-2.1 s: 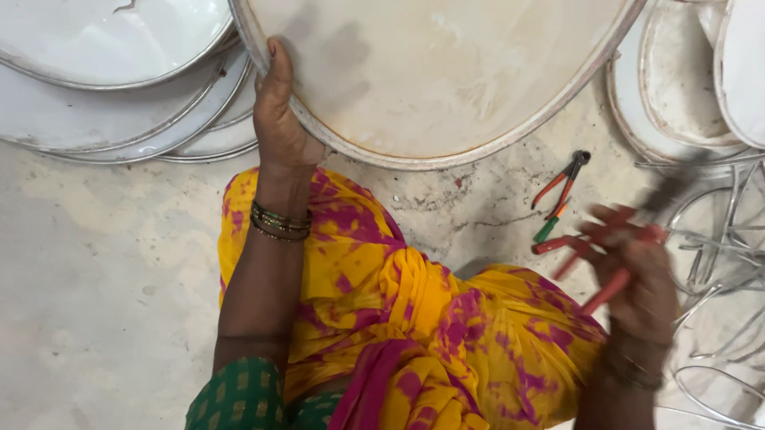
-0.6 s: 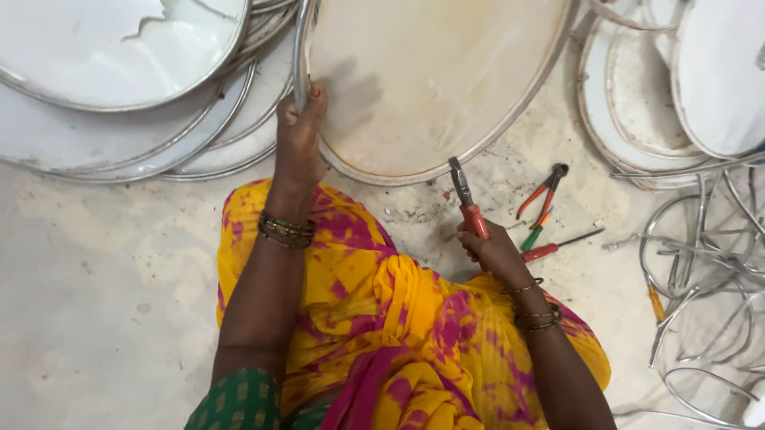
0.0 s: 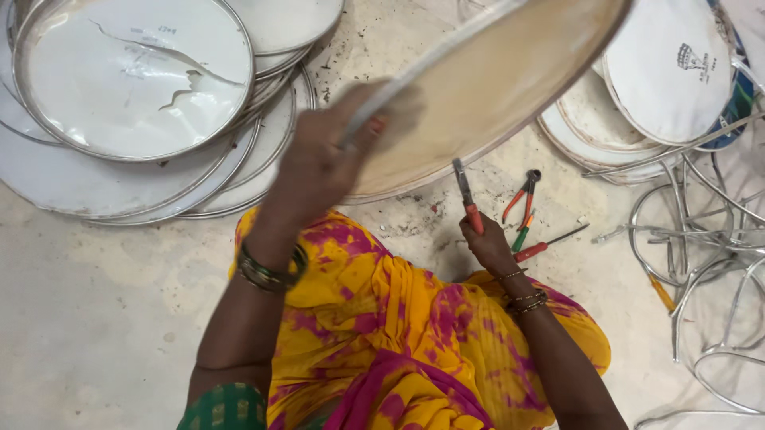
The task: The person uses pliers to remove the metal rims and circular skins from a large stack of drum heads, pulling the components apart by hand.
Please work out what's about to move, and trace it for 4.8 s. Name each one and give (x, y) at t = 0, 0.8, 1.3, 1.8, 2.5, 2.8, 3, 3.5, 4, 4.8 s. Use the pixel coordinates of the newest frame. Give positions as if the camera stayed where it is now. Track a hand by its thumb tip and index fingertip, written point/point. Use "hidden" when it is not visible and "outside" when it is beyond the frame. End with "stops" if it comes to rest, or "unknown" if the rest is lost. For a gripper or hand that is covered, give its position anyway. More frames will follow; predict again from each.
cream drum head with metal rim: (478, 90) (555, 246) (431, 31) (399, 90) (461, 152) (407, 80) (407, 67) (564, 56) (577, 250) (418, 100)
red-handled combination pliers: (470, 203) (470, 204) (470, 205) (479, 226) (510, 244) (476, 245) (468, 249) (491, 193) (488, 206) (481, 237)
left hand: (385, 119)/(394, 86) (517, 296)/(555, 275) outside (313, 36)/(303, 51) (380, 131)/(386, 122) outside outside (388, 64)/(388, 61) (539, 343)/(558, 298) (325, 70)/(332, 64)
right hand: (462, 226)/(464, 229) (470, 228)/(473, 238) (456, 234)/(461, 237) (461, 264)/(462, 256) (481, 259)/(493, 253) (462, 255)/(471, 243) (460, 255)/(463, 237) (471, 211)/(480, 220) (478, 233)/(485, 245) (463, 272)/(473, 258)

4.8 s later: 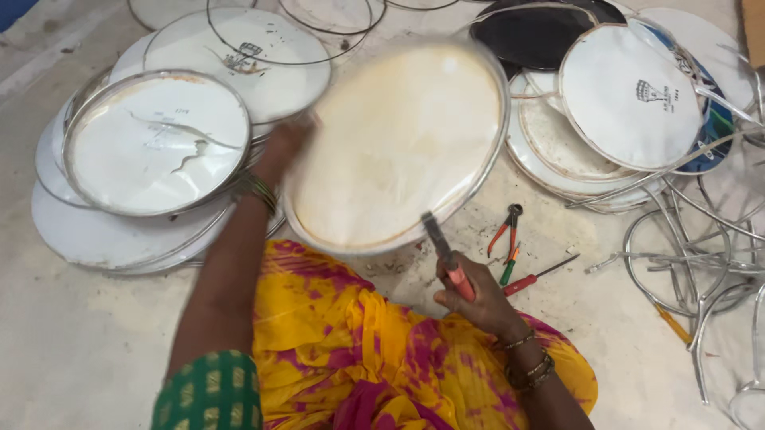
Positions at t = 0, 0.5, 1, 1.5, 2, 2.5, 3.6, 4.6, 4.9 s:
cream drum head with metal rim: (397, 146) (448, 202) (429, 98) (495, 265) (524, 220) (378, 89) (428, 75) (353, 82) (394, 151)
red-handled combination pliers: (448, 259) (473, 261) (444, 219) (446, 225) (448, 232) (451, 239) (438, 218) (445, 222) (426, 256)
left hand: (313, 129)/(318, 124) (388, 215)/(383, 220) (328, 120)/(341, 102) (478, 350)/(484, 321) (421, 241)/(431, 232) (255, 47)/(263, 61) (314, 44)/(313, 29) (197, 33)/(226, 62) (311, 157)/(311, 141)
right hand: (433, 294)/(444, 280) (445, 287)/(457, 274) (437, 244)/(444, 252) (479, 266)/(481, 277) (466, 241)/(471, 254) (438, 271)/(449, 262) (426, 243)/(427, 252) (435, 246)/(446, 241) (416, 279)/(423, 257)

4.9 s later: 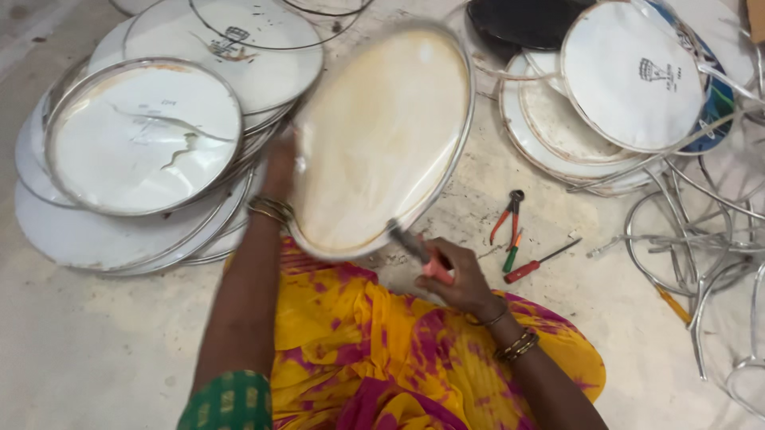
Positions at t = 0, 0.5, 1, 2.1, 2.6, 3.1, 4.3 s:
cream drum head with metal rim: (382, 141) (426, 196) (299, 64) (347, 66) (436, 229) (308, 61) (344, 99)
red-handled combination pliers: (423, 254) (403, 280) (433, 221) (443, 216) (389, 285) (427, 223) (430, 242)
left hand: (296, 151)/(294, 134) (396, 206)/(404, 221) (132, 70)/(166, 82) (192, 45)/(212, 46) (420, 253)/(426, 249) (139, 21)/(157, 23) (223, 103)/(239, 104)
right hand: (414, 280)/(419, 255) (407, 295)/(404, 258) (424, 243)/(435, 242) (430, 243)/(444, 248) (397, 296)/(396, 272) (417, 243)/(427, 236) (419, 270)/(432, 258)

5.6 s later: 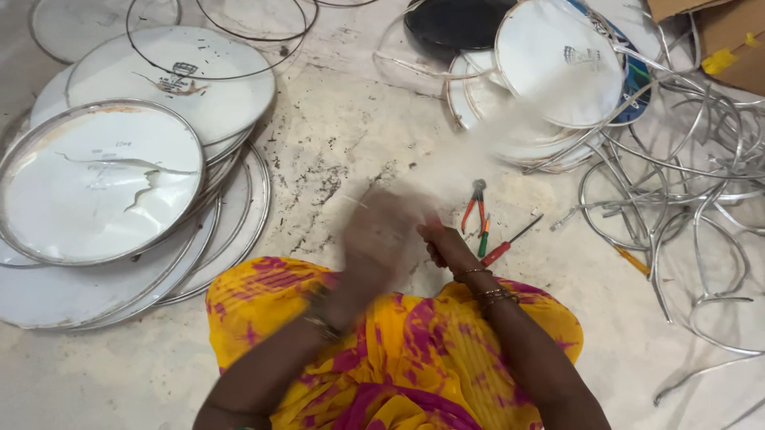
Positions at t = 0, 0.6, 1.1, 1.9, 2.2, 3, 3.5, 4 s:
cream drum head with metal rim: (478, 146) (391, 100) (352, 139) (263, 85) (469, 143) (288, 103) (417, 221) (267, 96)
red-handled combination pliers: (430, 225) (417, 212) (403, 253) (411, 218) (423, 219) (409, 231) (406, 269) (419, 220)
left hand: (412, 216)/(409, 200) (282, 158)/(285, 137) (261, 157)/(270, 143) (137, 107)/(162, 120) (404, 213)/(394, 185) (148, 104)/(178, 112) (398, 239)/(397, 241) (116, 113)/(136, 113)
right hand: (422, 228)/(429, 241) (415, 238)/(425, 249) (401, 277)/(404, 257) (408, 245)/(419, 239) (410, 226)/(419, 237) (411, 261)/(421, 253) (407, 289)/(401, 255) (421, 245)/(430, 231)

